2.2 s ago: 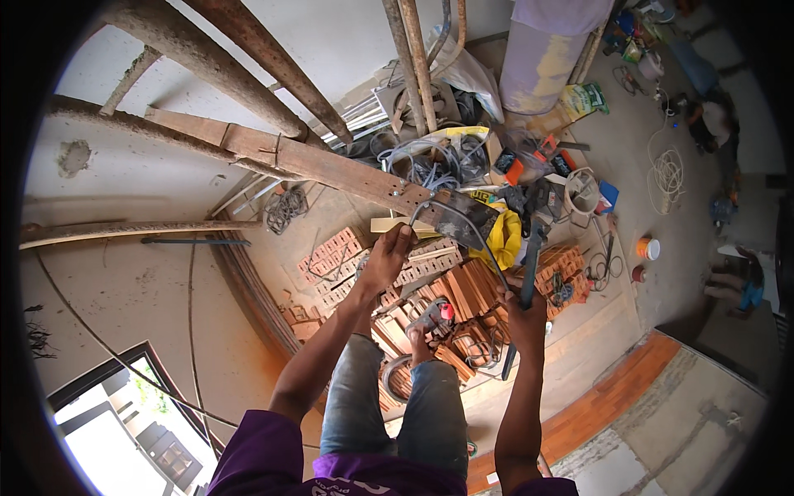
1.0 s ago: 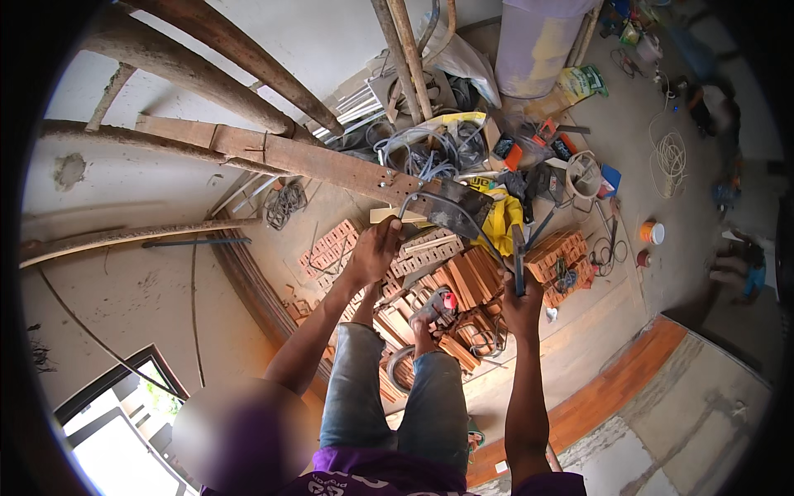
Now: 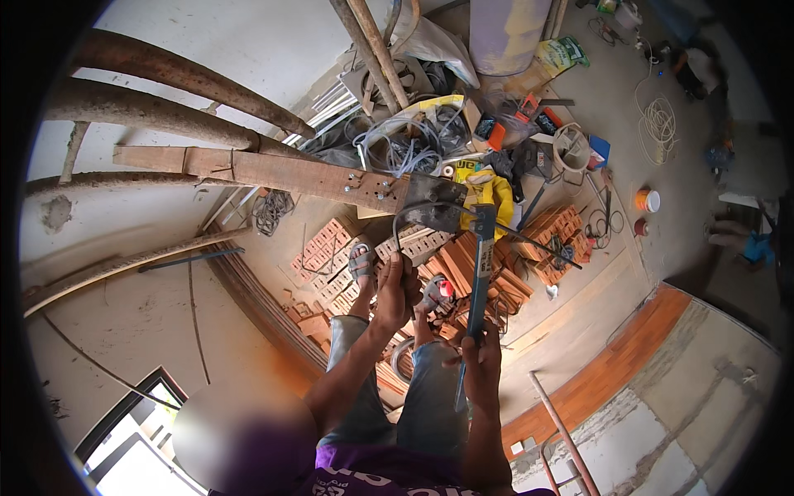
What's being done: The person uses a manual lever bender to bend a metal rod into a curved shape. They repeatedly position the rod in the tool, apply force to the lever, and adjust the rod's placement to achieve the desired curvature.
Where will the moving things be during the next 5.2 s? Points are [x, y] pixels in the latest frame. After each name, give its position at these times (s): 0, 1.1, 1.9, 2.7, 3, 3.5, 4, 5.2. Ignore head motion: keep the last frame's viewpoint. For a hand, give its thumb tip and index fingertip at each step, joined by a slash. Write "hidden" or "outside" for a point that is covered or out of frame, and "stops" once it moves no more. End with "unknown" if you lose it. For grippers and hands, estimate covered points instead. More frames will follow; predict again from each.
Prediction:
bent steel rod: [462, 208] [444, 216] [455, 210] [440, 221] [437, 212] [433, 213] [442, 216] [448, 214]
blue rebar bending lever: [479, 295] [416, 268] [448, 275] [425, 280] [401, 288] [399, 284] [417, 278] [433, 281]
left hand: [396, 254]/[406, 272] [369, 233]/[373, 256] [395, 256]/[402, 278] [371, 254]/[383, 277] [370, 241]/[372, 271] [363, 236]/[368, 262] [370, 245]/[378, 269] [381, 258]/[390, 281]
right hand: [467, 332]/[464, 327] [380, 311]/[392, 297] [444, 321]/[450, 308] [399, 323]/[396, 323] [368, 321]/[369, 315] [360, 320]/[371, 305] [389, 325]/[403, 311] [418, 329]/[431, 313]

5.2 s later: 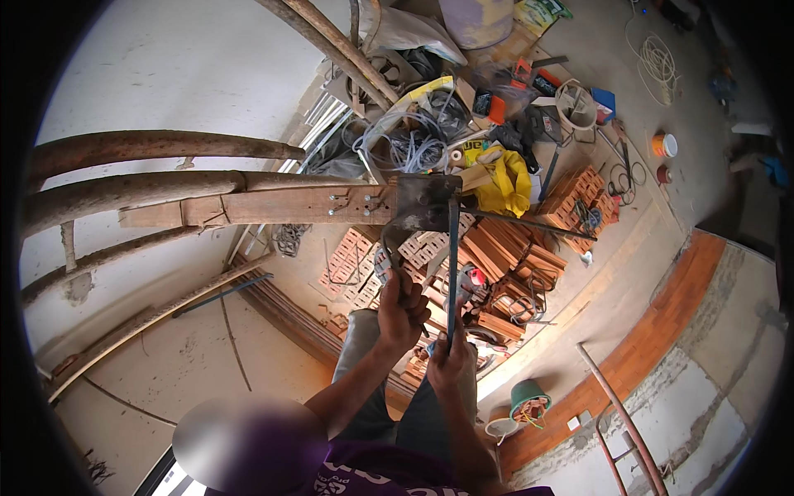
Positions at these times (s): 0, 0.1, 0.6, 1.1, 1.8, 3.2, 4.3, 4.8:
bent steel rod: [452, 210] [455, 210] [462, 205] [466, 185] [465, 186] [458, 187] [458, 192] [454, 206]
blue rebar bending lever: [453, 280] [458, 281] [485, 277] [518, 242] [509, 241] [533, 233] [485, 267] [485, 271]
left hand: [390, 271]/[404, 292] [390, 270]/[405, 292] [396, 263]/[409, 294] [432, 261]/[458, 287] [427, 273]/[455, 293] [441, 280]/[469, 302] [389, 254]/[406, 285] [386, 271]/[406, 300]
right hand: [445, 333]/[456, 313] [444, 333]/[456, 315] [475, 331]/[481, 317] [536, 301]/[539, 294] [539, 289]/[543, 292] [575, 291]/[581, 297] [474, 321]/[473, 314] [476, 328]/[474, 327]

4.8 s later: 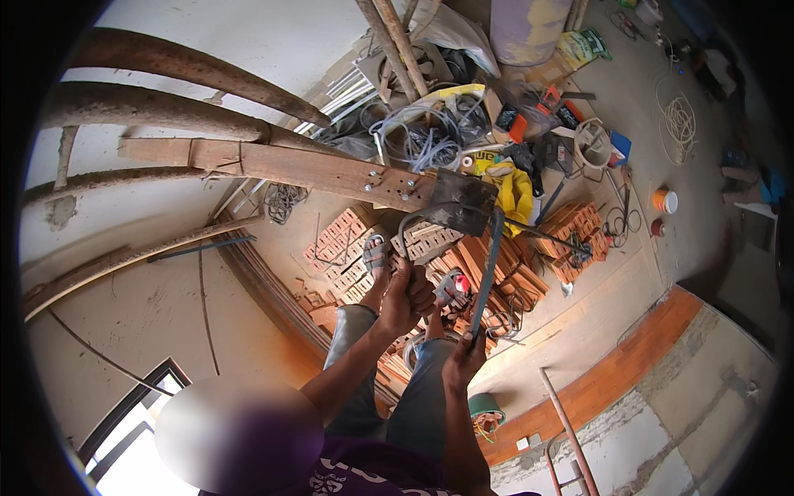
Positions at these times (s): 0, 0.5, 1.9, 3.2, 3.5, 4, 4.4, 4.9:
bent steel rod: [478, 211] [462, 202] [458, 224] [468, 221] [471, 219] [468, 221] [467, 228] [469, 229]
blue rebar bending lever: [486, 279] [447, 298] [418, 284] [442, 296] [450, 299] [434, 289] [421, 299] [436, 313]
left hand: [397, 259]/[410, 293] [372, 230]/[379, 266] [368, 217]/[360, 250] [378, 224]/[370, 258] [381, 229]/[371, 262] [378, 227]/[371, 262] [378, 229]/[369, 263] [375, 248]/[363, 283]
right hand: [469, 332]/[464, 331] [407, 346]/[400, 336] [372, 321]/[364, 317] [397, 344]/[394, 339] [402, 347]/[398, 342] [395, 339]/[377, 338] [389, 345]/[358, 349] [396, 352]/[370, 363]

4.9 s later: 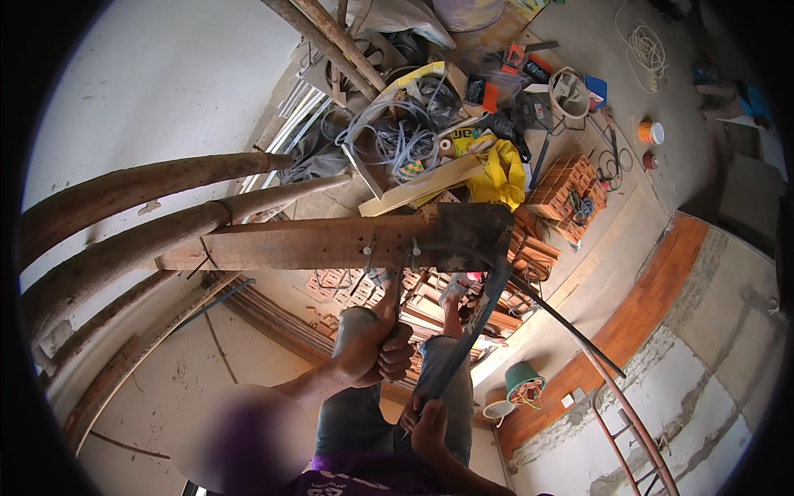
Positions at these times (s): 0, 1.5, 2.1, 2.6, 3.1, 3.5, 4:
bent steel rod: [481, 257] [476, 251] [484, 237] [491, 243] [483, 238] stops
blue rebar bending lever: [465, 342] [478, 316] [600, 302] [572, 196] [551, 151] [551, 163] [559, 168]
left hand: [385, 305]/[385, 348] [369, 312]/[373, 354] [384, 280]/[399, 305] [392, 289]/[407, 291] [389, 286]/[406, 286] [390, 284]/[410, 286] [389, 279]/[404, 284]
right hand: [437, 397]/[413, 408] [468, 375]/[451, 392] [587, 353]/[568, 346] [620, 218]/[627, 205] [578, 139]/[577, 100] [576, 153]/[582, 126] [583, 158]/[591, 132]

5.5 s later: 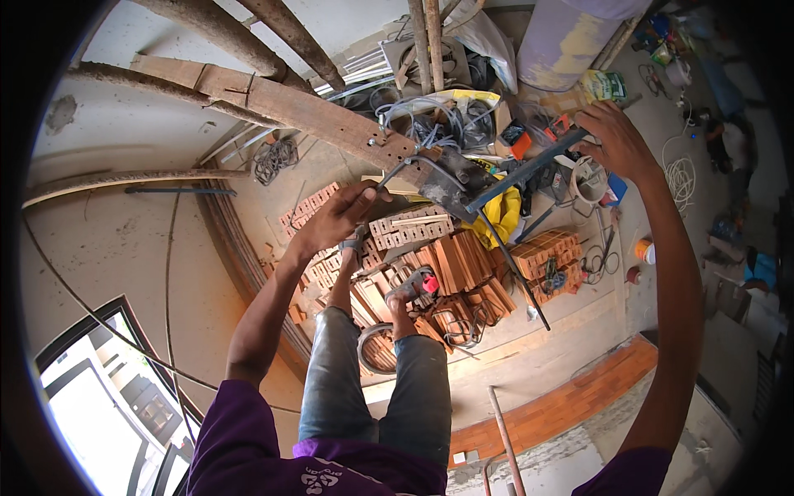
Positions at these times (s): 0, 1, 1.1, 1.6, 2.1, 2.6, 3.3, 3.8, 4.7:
blue rebar bending lever: [533, 166] [550, 191] [548, 201] [556, 210] [553, 214] [544, 229] [542, 236] [534, 234] [533, 236]
left hand: [377, 191]/[387, 200] [373, 194]/[372, 205] [370, 196]/[368, 206] [374, 198]/[373, 209] [372, 197]/[367, 213] [370, 198]/[364, 219] [366, 191]/[365, 215] [365, 178]/[353, 208] [370, 182]/[359, 212]
right hand: [577, 148]/[585, 123] [578, 196]/[589, 173] [578, 203]/[590, 183] [582, 219]/[598, 200] [596, 218]/[606, 201] [590, 240]/[604, 236] [584, 251]/[602, 245] [583, 251]/[598, 242] [576, 265]/[591, 264]

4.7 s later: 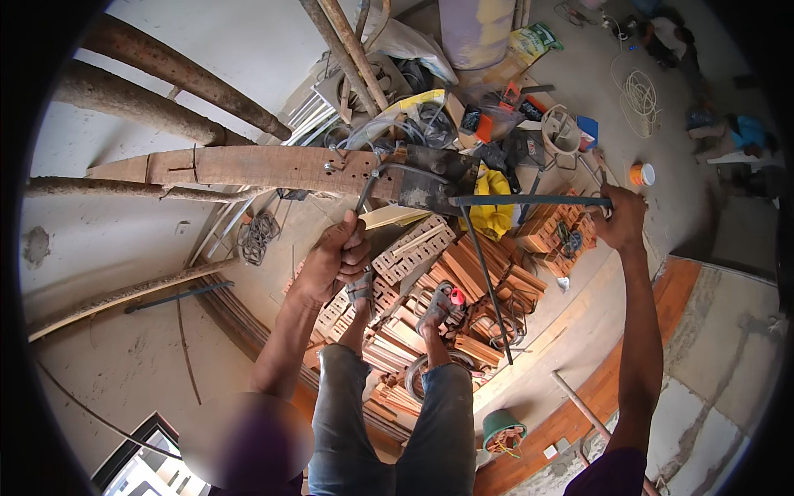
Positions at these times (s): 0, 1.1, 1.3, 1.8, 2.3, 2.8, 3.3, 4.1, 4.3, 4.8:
blue rebar bending lever: [536, 200] [518, 261] [505, 273] [498, 279] [502, 278] [573, 273] [493, 310] [502, 256] [497, 253] [480, 272]
left hand: [346, 209]/[347, 245] [351, 213]/[348, 251] [349, 217]/[344, 254] [349, 214]/[342, 252] [346, 212]/[340, 251] [356, 209]/[345, 249] [343, 209]/[327, 245] [347, 199]/[371, 209] [345, 212]/[367, 229] [362, 205]/[373, 232]
right hand: [591, 207]/[604, 200] [553, 284]/[569, 300] [540, 301]/[553, 319] [530, 309]/[544, 322] [533, 307]/[546, 323] [522, 306]/[523, 307] [397, 318]/[401, 328] [384, 313]/[386, 323] [395, 320]/[399, 330] [413, 316]/[422, 329]

